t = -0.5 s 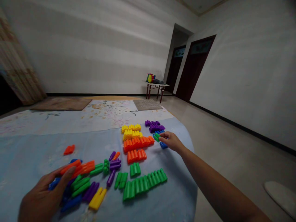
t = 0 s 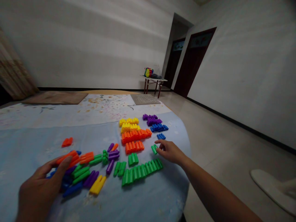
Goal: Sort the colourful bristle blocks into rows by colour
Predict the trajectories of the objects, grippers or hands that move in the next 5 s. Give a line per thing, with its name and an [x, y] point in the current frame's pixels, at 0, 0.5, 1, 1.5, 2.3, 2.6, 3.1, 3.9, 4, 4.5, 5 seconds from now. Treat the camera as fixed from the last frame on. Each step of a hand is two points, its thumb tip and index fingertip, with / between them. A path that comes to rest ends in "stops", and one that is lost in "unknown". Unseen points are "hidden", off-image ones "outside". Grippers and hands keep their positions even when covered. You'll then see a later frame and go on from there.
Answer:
green bristle block: [154, 149] [152, 165] hidden hidden hidden hidden hidden hidden hidden hidden hidden
orange bristle block: hidden [71, 157] [70, 160] [80, 167] [148, 135] [149, 144] [148, 145] [145, 146] stops
purple bristle block: [110, 166] [110, 166] [110, 166] [110, 166] [110, 166] [110, 166] [110, 166] [110, 166] [110, 166] [98, 178] [97, 177]
green bristle block: [105, 157] [105, 157] [105, 157] [105, 157] [105, 157] [105, 157] [105, 157] [105, 157] [105, 157] [93, 166] [95, 164]
right hand: [157, 150]/[154, 144] [152, 169]/[147, 158] [131, 158]/[127, 153] [86, 178]/[79, 159] [145, 140]/[147, 132] [146, 147]/[150, 141] [149, 150]/[149, 143] [119, 159]/[114, 150] [116, 161]/[111, 151] [103, 168]/[100, 154] [120, 176]/[114, 166]

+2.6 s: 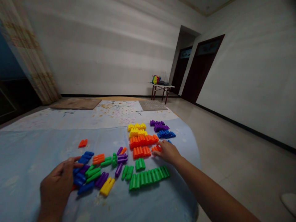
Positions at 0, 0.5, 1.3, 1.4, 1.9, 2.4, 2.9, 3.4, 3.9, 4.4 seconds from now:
green bristle block: [128, 173] [128, 173] [128, 173] [128, 173] [128, 173] [127, 174] [118, 177] [122, 169] [153, 159] [151, 163]
purple bristle block: [118, 170] [118, 170] [118, 170] [118, 170] [108, 179] stops
green bristle block: [114, 160] [114, 160] [114, 160] [114, 160] [104, 166] [106, 164] stops
left hand: [74, 161]/[79, 163] [72, 161]/[78, 162] [63, 163]/[71, 162] [62, 163]/[70, 162] [60, 163]/[70, 161] [63, 163]/[72, 163] [62, 163]/[71, 163] [64, 163]/[72, 161] stops
right hand: [154, 153]/[157, 146] [156, 156]/[156, 149] [128, 162]/[123, 153] [125, 164]/[120, 154] [113, 170]/[110, 156] [128, 179]/[123, 169] [119, 169]/[121, 168] [123, 177]/[121, 164] [153, 163]/[152, 156] [154, 162]/[153, 157]

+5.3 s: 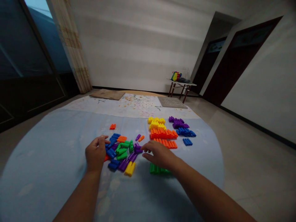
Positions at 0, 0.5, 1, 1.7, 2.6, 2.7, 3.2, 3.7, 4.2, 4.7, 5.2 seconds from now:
green bristle block: [122, 152] [120, 148] [129, 159] [179, 153] [185, 168] [183, 169] [184, 165] stops
yellow bristle block: [130, 168] [130, 168] [130, 168] [130, 168] [130, 168] [130, 168] [130, 170] [129, 177] [152, 169] [189, 161] [190, 163]
right hand: [143, 155]/[141, 152] [120, 155]/[119, 153] [132, 154]/[127, 151] [185, 162]/[180, 157] [184, 171]/[180, 168] [181, 171]/[177, 168] [131, 177]/[129, 168] [127, 185]/[127, 174] [156, 179]/[150, 164] [193, 166]/[186, 155] [197, 170]/[188, 158]

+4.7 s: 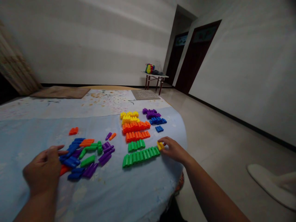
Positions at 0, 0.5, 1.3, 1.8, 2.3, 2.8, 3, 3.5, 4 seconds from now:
yellow bristle block: [160, 146] [161, 148] [146, 122] [135, 118] [137, 121] stops
purple bristle block: [105, 159] [105, 159] [105, 159] [105, 159] [105, 159] [103, 170] [100, 172] [103, 188] [109, 192]
right hand: [163, 150]/[157, 142] [166, 152]/[159, 144] [148, 125]/[143, 118] [135, 120]/[131, 115] [112, 145]/[107, 142] [110, 163]/[103, 163] [103, 175]/[94, 173] [101, 199]/[96, 188] [111, 201]/[100, 190]

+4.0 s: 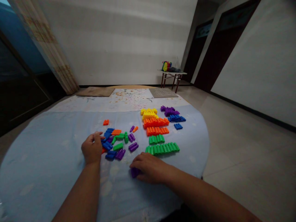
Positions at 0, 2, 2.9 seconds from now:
purple bristle block: [136, 172] [171, 107] hidden
left hand: [97, 134]/[101, 133] [91, 136]/[95, 136] [101, 136]/[104, 137]
right hand: [137, 179]/[129, 169] [171, 108]/[167, 105] [122, 145]/[118, 141]

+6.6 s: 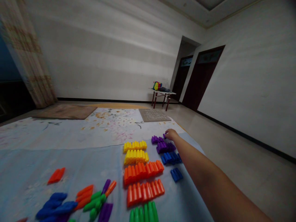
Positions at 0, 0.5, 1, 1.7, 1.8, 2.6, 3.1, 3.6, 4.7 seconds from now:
green bristle block: [97, 207] [97, 207] [97, 207] outside outside [130, 195] [165, 203] [154, 206] outside
right hand: [163, 135]/[164, 134] [162, 135]/[162, 133] [148, 155]/[145, 154] outside/[94, 215] outside [134, 211]/[123, 188] [170, 216]/[162, 196] [158, 221]/[151, 200] outside

